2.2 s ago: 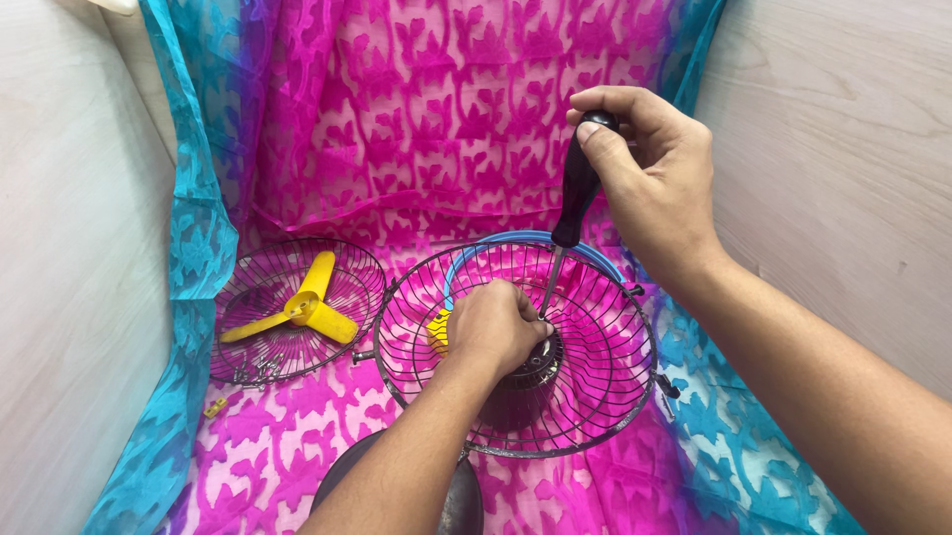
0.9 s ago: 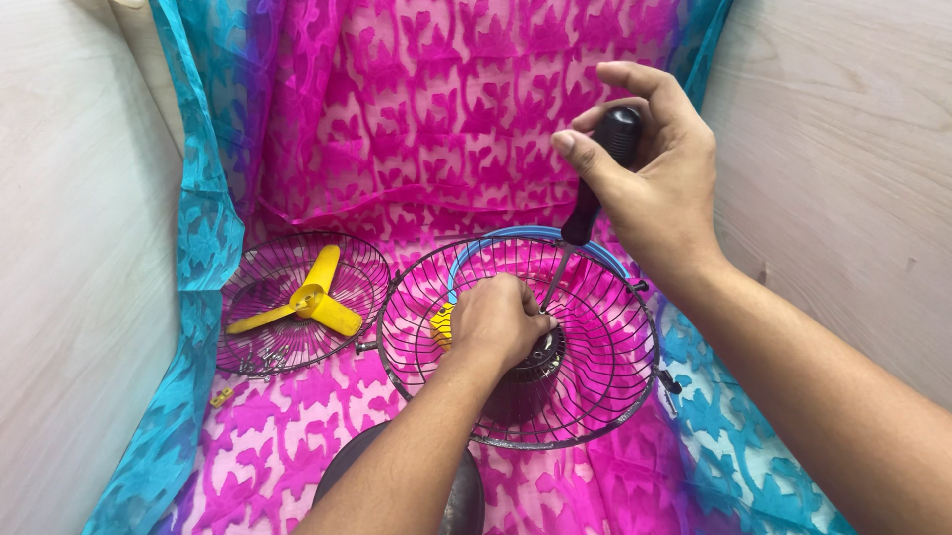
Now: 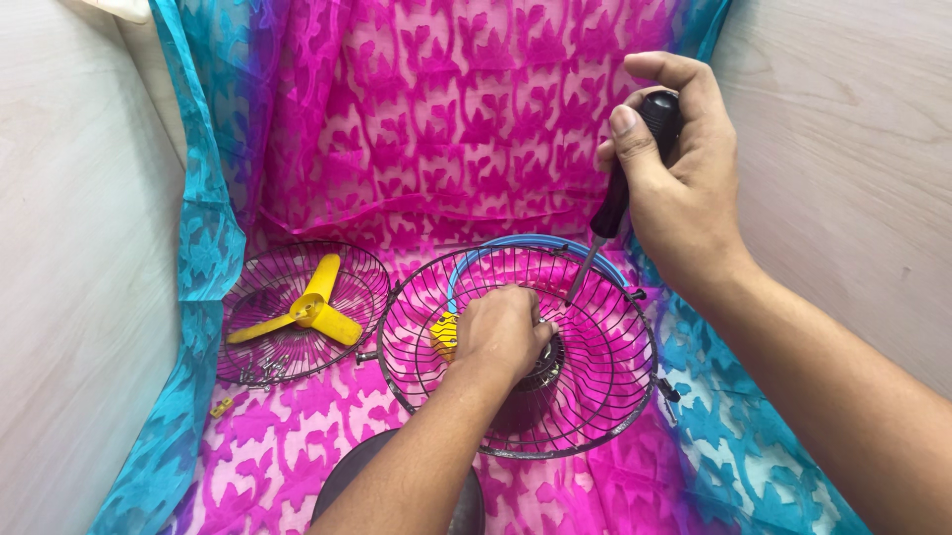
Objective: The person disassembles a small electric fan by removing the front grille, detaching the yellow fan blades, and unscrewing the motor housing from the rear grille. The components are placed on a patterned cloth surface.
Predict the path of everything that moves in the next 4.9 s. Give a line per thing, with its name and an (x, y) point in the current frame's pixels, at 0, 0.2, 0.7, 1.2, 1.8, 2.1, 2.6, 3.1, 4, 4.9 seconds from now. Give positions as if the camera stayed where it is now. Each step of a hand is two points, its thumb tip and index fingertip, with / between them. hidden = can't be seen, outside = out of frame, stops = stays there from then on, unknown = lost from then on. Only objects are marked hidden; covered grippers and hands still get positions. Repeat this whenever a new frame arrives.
black-handled screwdriver: (610, 213) (613, 222) (614, 228) (621, 235) (624, 235) (625, 236) (628, 234) stops
left hand: (557, 330)/(530, 325) (559, 334)/(533, 320) (548, 328)/(528, 320) (546, 317)/(539, 318) (541, 321)/(534, 317) (548, 313)/(532, 320) (544, 325)/(534, 316) (550, 312)/(526, 320) (554, 312)/(532, 316) (562, 309)/(529, 320)
right hand: (615, 114)/(629, 68) (618, 125)/(628, 84) (615, 135)/(624, 96) (622, 138)/(634, 102) (626, 139)/(636, 104) (626, 139)/(635, 104) (633, 137)/(643, 102) stops

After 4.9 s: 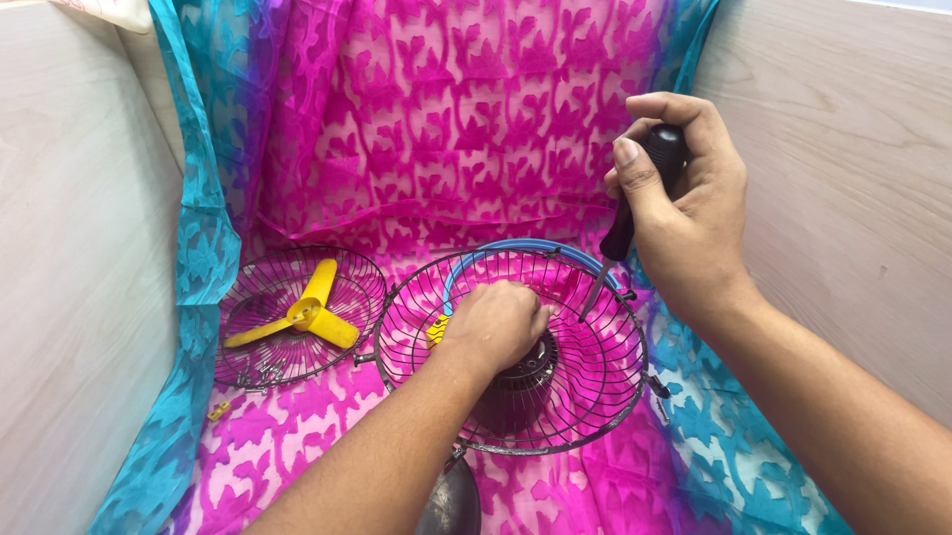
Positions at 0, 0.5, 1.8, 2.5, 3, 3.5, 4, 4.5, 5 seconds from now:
black-handled screwdriver: (619, 236) (619, 235) (619, 239) (669, 219) (591, 283) (564, 304) (563, 297) stops
left hand: (553, 312)/(520, 322) (535, 324)/(524, 321) (542, 311)/(522, 319) (548, 307)/(521, 317) (528, 346)/(510, 315) (515, 341)/(504, 332) (532, 361)/(502, 330) (536, 376)/(503, 339) (539, 374)/(504, 334)
right hand: (619, 143)/(630, 109) (619, 143)/(631, 110) (619, 146)/(630, 112) (637, 113)/(651, 76) (551, 305)/(572, 297) (548, 326)/(546, 311) (546, 320)/(552, 310) stops

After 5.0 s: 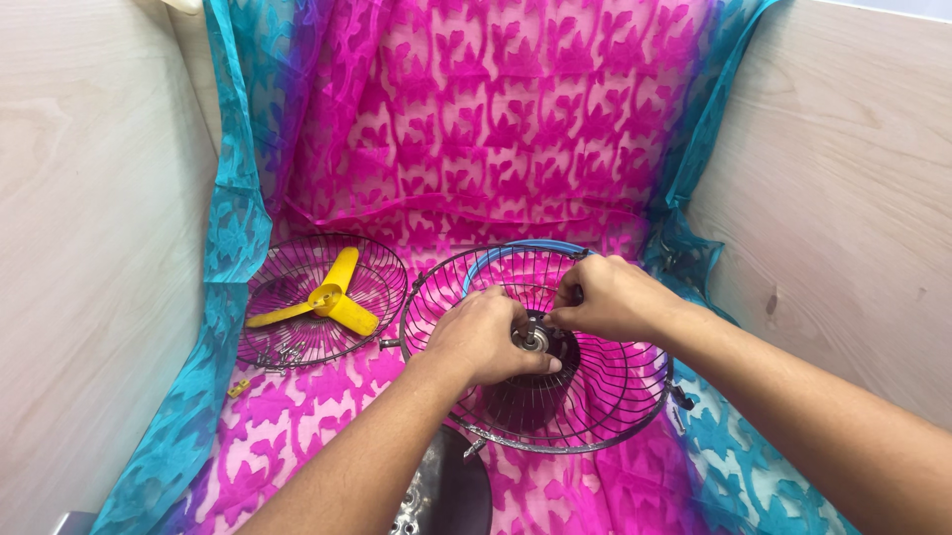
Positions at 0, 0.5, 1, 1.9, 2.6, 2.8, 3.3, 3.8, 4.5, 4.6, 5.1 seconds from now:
black-handled screwdriver: (582, 297) (581, 300) (653, 300) (769, 476) (744, 426) (734, 422) (721, 330) (653, 296) (613, 263) (625, 267) (575, 323)
black wire rear fan grille: (535, 348) (535, 348) (535, 348) (535, 348) (535, 348) (541, 341) (437, 267) (339, 283) (330, 294) stops
fan motor in black housing: (530, 372) (530, 372) (530, 372) (530, 372) (530, 372) (530, 372) (530, 372) (530, 372) (530, 372) (530, 372) (535, 352)
small silver screw: hidden hidden hidden (679, 388) (692, 406) (697, 413) stops
left hand: (554, 375)/(520, 333) (553, 374)/(518, 334) (548, 360)/(520, 303) (732, 421)/(692, 390) (595, 475)/(584, 440) (491, 422)/(523, 421) (361, 328)/(388, 331) (322, 321)/(336, 325) (368, 346)/(303, 342) (419, 350)/(368, 315) (564, 402)/(484, 309)
right hand: (561, 323)/(570, 310) (559, 321)/(578, 311) (600, 292)/(602, 287) (684, 385)/(698, 402) (653, 329)/(648, 350) (650, 339)/(643, 350) (576, 234)/(594, 258) (523, 222)/(548, 237) (550, 180)/(553, 191) (555, 198)/(554, 203) (541, 352)/(536, 333)

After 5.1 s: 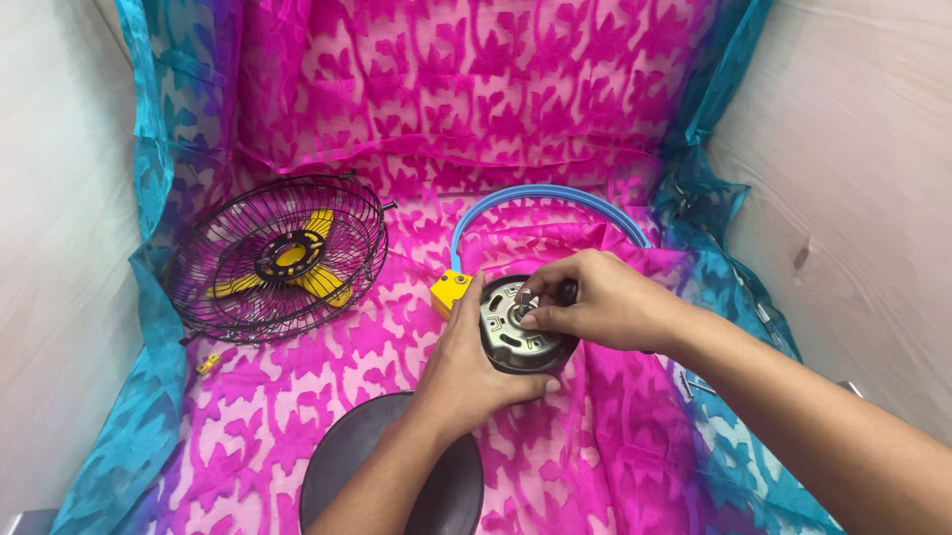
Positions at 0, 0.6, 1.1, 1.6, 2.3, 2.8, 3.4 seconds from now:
black-handled screwdriver: (574, 294) (565, 298) (568, 300) (577, 297) (607, 325) (570, 307) (652, 406)
fan motor in black housing: (524, 330) (524, 334) (521, 332) (527, 329) (515, 297) (486, 307) (486, 298)
left hand: (555, 388)/(468, 274) (548, 390)/(487, 281) (555, 393)/(476, 287) (543, 394)/(494, 290) (528, 347)/(469, 327) (420, 279)/(491, 267) (526, 313)/(429, 268)
right hand: (532, 329)/(528, 304) (522, 316)/(531, 299) (523, 320)/(534, 301) (528, 303)/(545, 292) (532, 256)/(545, 268) (510, 316)/(514, 298) (549, 357)/(545, 350)

